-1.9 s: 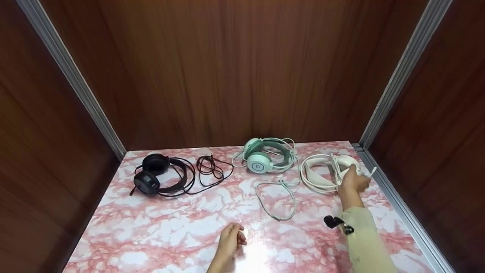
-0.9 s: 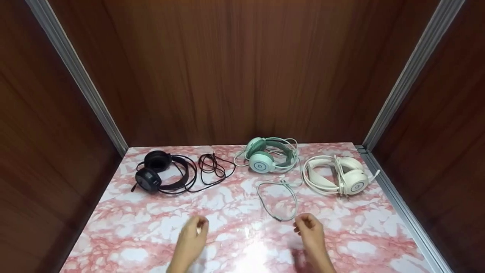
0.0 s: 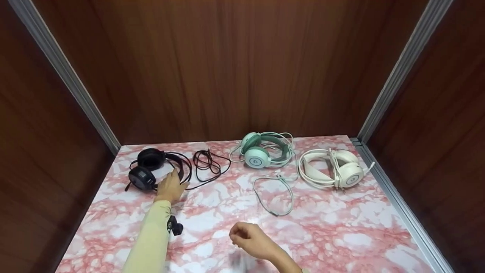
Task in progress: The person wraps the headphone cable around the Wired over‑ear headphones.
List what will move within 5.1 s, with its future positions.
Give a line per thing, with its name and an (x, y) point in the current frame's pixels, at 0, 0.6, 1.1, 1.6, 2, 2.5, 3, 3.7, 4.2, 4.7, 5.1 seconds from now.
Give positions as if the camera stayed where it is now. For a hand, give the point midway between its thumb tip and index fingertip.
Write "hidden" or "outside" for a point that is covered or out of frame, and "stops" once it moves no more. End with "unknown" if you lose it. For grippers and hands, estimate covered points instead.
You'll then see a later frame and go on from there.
black wired over-ear headphones: (158, 169) (158, 177) (155, 183) (155, 182) (152, 185) (184, 188) (218, 215) (237, 201) (244, 199) (247, 194) (236, 190)
left hand: (186, 173) (187, 182) (181, 188) (176, 186) (172, 188) (180, 196) (192, 214) (206, 210) (216, 212) (219, 210) (215, 209)
right hand: (235, 235) (241, 241) (251, 243) (255, 242) (259, 239) (268, 236) (282, 212) (282, 209) (265, 208) (263, 210) (267, 224)

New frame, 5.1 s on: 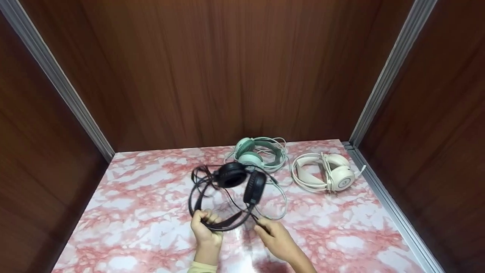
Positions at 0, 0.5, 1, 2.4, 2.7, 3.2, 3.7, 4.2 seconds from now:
black wired over-ear headphones: (227, 195) (196, 193) (197, 188) (212, 206) (221, 218) (235, 201) (233, 187) (204, 178)
left hand: (208, 214) (189, 207) (189, 200) (197, 196) (200, 203) (196, 200) (200, 197) (183, 196)
right hand: (259, 228) (268, 235) (281, 233) (290, 163) (288, 153) (272, 172) (255, 205) (262, 221)

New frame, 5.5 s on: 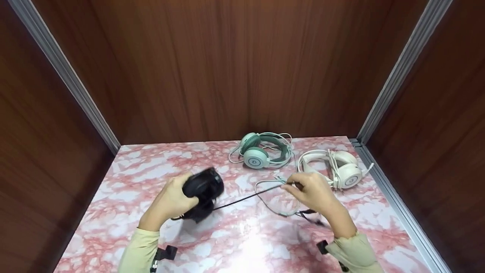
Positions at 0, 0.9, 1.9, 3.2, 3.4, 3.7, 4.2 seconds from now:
black wired over-ear headphones: (202, 194) (223, 183) (204, 168) (209, 200) (213, 214) (222, 224) (227, 177)
right hand: (288, 185) (263, 179) (264, 209) (293, 157) (291, 152) (277, 153) (265, 187)

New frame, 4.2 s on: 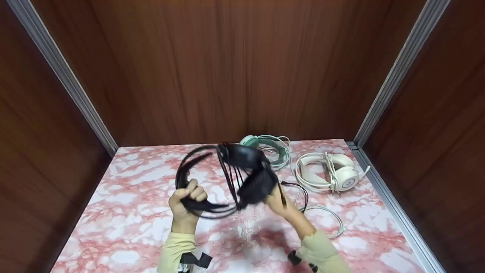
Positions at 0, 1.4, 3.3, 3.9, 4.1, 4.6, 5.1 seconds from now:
black wired over-ear headphones: (226, 180) (198, 168) (234, 192) (233, 195) (236, 198) (240, 198) (238, 216)
left hand: (190, 186) (195, 177) (202, 197) (216, 206) (222, 210) (231, 217) (219, 206)
right hand: (263, 189) (274, 215) (257, 198) (259, 207) (259, 205) (260, 205) (265, 206)

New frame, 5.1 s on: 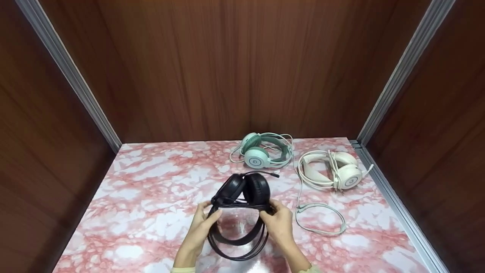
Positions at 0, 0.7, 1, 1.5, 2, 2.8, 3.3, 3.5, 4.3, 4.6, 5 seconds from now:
black wired over-ear headphones: (240, 212) (235, 223) (232, 221) (215, 194) (190, 180) (181, 182) stops
left hand: (221, 203) (223, 209) (219, 209) (200, 190) (177, 178) (166, 181) (165, 182) (163, 183) (239, 227) (251, 221) (256, 196)
right hand: (267, 203) (259, 209) (258, 206) (260, 210) (269, 220) (269, 228) (269, 228) (269, 227) (272, 229) (274, 200) (278, 164)

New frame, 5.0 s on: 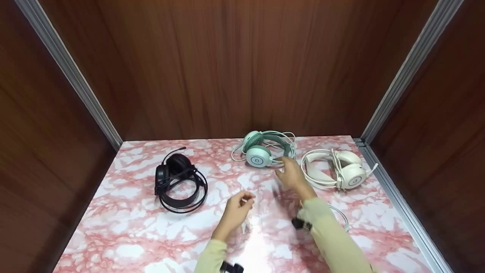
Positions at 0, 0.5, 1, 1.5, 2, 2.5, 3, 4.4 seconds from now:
mint green wired over-ear headphones: (268, 149) (267, 149) (264, 157) (258, 166) (267, 179) (274, 187) (281, 187) (288, 188)
left hand: (257, 196) (249, 190) (252, 192) (246, 194) (232, 210) (229, 209) (227, 211) (234, 214)
right hand: (280, 163) (278, 163) (273, 176) (268, 180) (284, 187) (299, 183) (293, 184) (304, 195)

